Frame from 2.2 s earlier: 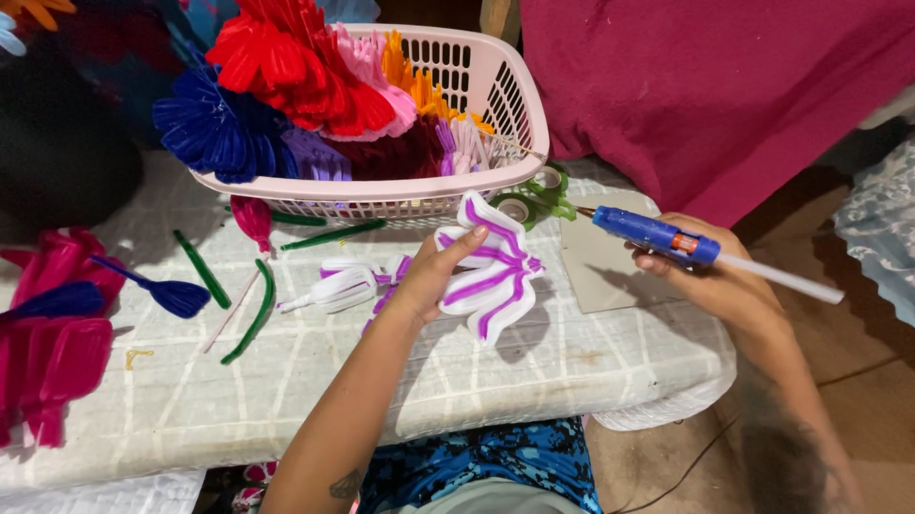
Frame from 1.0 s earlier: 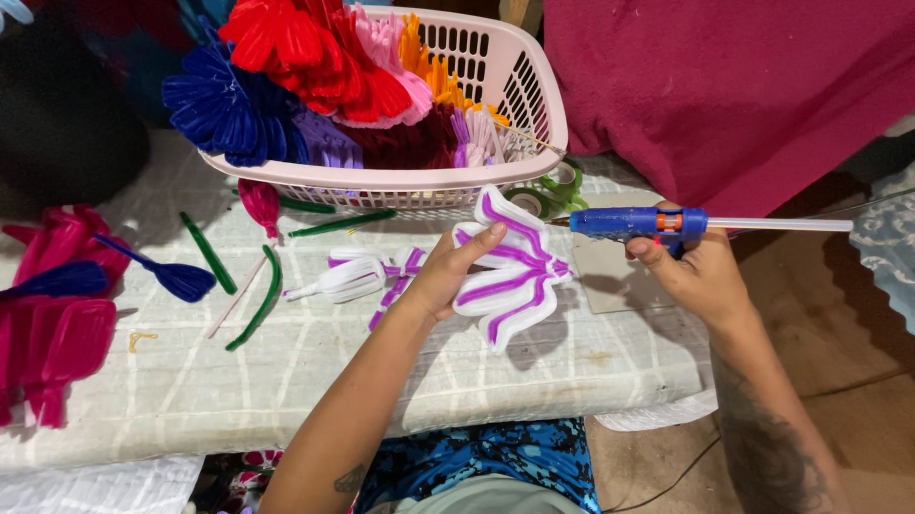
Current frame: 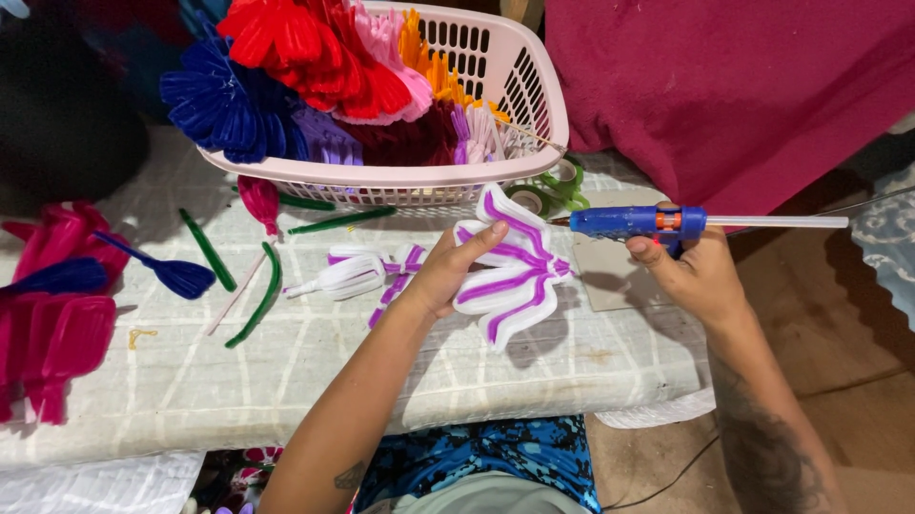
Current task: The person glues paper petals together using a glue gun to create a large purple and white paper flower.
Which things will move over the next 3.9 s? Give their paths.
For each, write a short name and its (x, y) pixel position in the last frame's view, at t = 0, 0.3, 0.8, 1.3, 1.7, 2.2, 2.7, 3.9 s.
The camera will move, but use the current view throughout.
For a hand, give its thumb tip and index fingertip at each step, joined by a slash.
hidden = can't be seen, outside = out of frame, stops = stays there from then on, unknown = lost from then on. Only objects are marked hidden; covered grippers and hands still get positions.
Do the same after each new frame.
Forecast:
blue glue gun: (643, 224) (644, 224) (645, 224) (645, 228) (643, 231) (639, 239) (638, 243) (646, 251)
left hand: (504, 227)/(497, 215) (504, 226)/(513, 221) (503, 226)/(505, 218) (501, 225)/(503, 218) (500, 224)/(491, 215) (497, 224)/(449, 222) (499, 223)/(469, 217) (501, 224)/(469, 217)
right hand: (629, 241)/(633, 242) (632, 239)/(638, 241) (632, 240)/(637, 241) (633, 242)/(639, 247) (632, 246)/(638, 248) (627, 254)/(638, 260) (630, 257)/(638, 262) (637, 265)/(642, 269)

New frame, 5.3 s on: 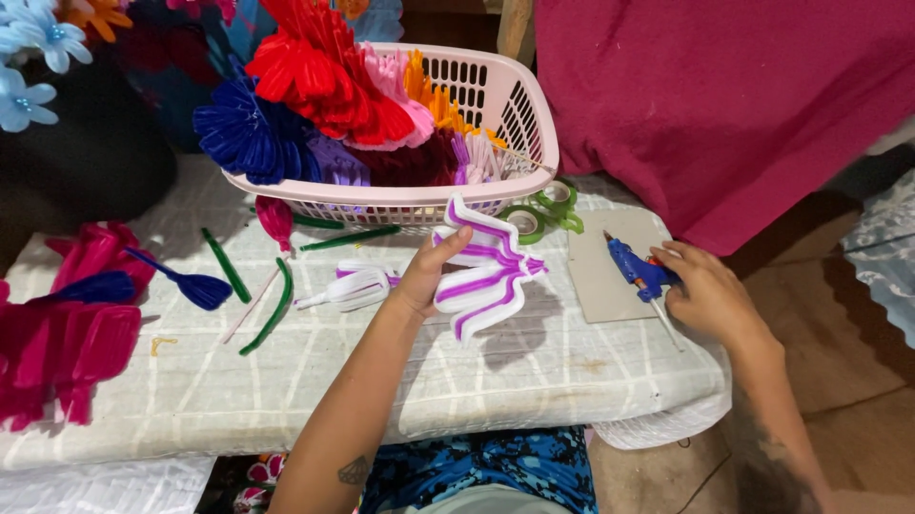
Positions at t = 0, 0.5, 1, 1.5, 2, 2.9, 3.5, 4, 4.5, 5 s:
purple and white flower: (485, 268) (490, 271) (506, 240) (453, 207) (312, 174) (378, 182) (478, 215) stops
white petal with purple stripe: (390, 280) (390, 280) (390, 280) (390, 280) (390, 280) (514, 214) (544, 203) stops
left hand: (472, 231)/(483, 230) (486, 227)/(499, 212) (456, 233)/(494, 196) (494, 267)/(483, 232) (329, 214)/(297, 162) (404, 230)/(382, 188) (508, 269)/(495, 210) (517, 266)/(499, 210) (518, 268)/(501, 213) (518, 269)/(501, 222)
right hand: (678, 292)/(655, 249) (542, 290)/(527, 249) (549, 263)/(540, 239) (499, 245)/(492, 222) (406, 270)/(406, 252) (514, 228)/(511, 210) (541, 214)/(553, 215) (534, 217)/(545, 219) stops

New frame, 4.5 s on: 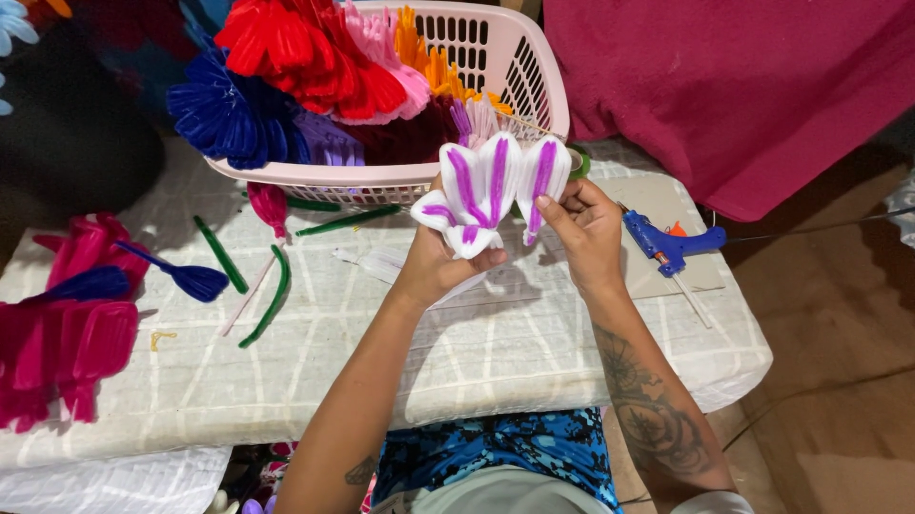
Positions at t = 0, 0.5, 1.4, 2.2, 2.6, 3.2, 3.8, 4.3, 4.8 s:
purple and white flower: (470, 197) (471, 196) (479, 203) (491, 206) (499, 203) (474, 190) (465, 185) (477, 183) (501, 177)
white petal with purple stripe: (543, 181) (543, 181) (545, 183) (548, 186) (547, 184) (529, 179) (517, 175) (533, 177) (559, 195)
left hand: (515, 255)/(494, 195) (515, 256)/(494, 205) (515, 263)/(492, 185) (514, 272)/(492, 190) (518, 265)/(500, 185) (479, 251)/(472, 204) (468, 243)/(468, 195) (472, 244)/(470, 193) (519, 242)/(506, 210)
right hand: (538, 194)/(550, 198) (536, 195)/(550, 199) (532, 201)/(547, 203) (531, 201)/(545, 202) (530, 202)/(546, 201) (515, 215)/(532, 194) (496, 228)/(495, 214) (505, 235)/(503, 220) (508, 229)/(512, 204)

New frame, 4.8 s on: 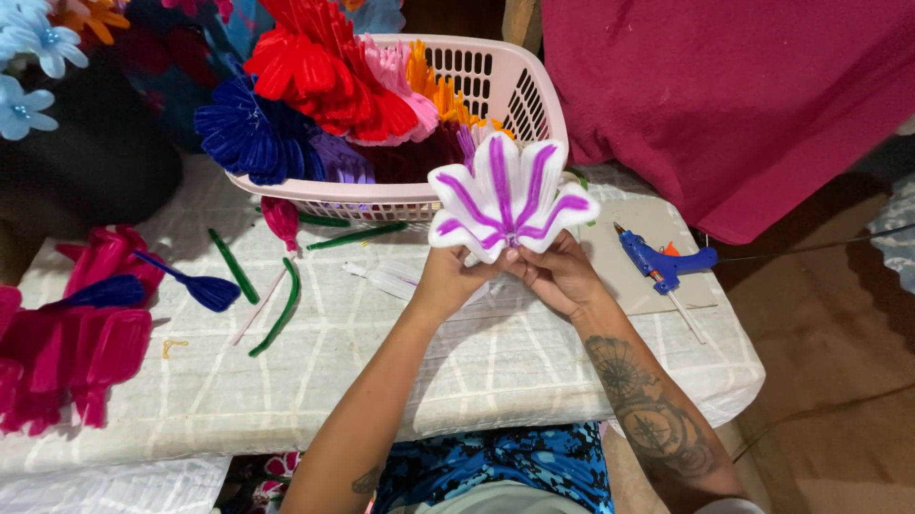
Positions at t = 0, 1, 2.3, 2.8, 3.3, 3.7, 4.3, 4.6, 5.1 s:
purple and white flower: (508, 200) (493, 188) (498, 195) (497, 197) (498, 194) (502, 200) stops
white petal with purple stripe: (562, 217) (539, 180) (548, 179) (547, 185) stops
left hand: (524, 260)/(511, 230) (519, 247)/(507, 227) (510, 254)/(497, 248) (505, 252)/(495, 247) (502, 238)/(494, 238) (510, 245)/(501, 240) (507, 244)/(499, 246) (510, 242)/(501, 246) (510, 246)/(502, 254)
right hand: (514, 248)/(518, 225) (510, 231)/(521, 229) (519, 230)/(518, 233) (510, 234)/(511, 236) (502, 235)/(511, 231) (510, 231)/(516, 231) stops

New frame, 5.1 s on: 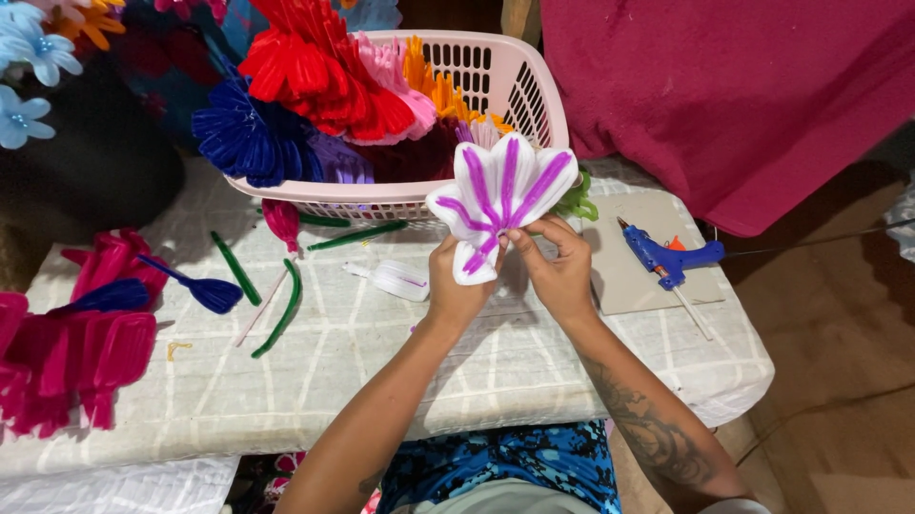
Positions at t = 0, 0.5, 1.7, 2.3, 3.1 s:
purple and white flower: (497, 200) (500, 203) (503, 200) (501, 195) (514, 212)
white petal with purple stripe: (546, 186) (546, 189) (552, 196) (548, 196) (559, 214)

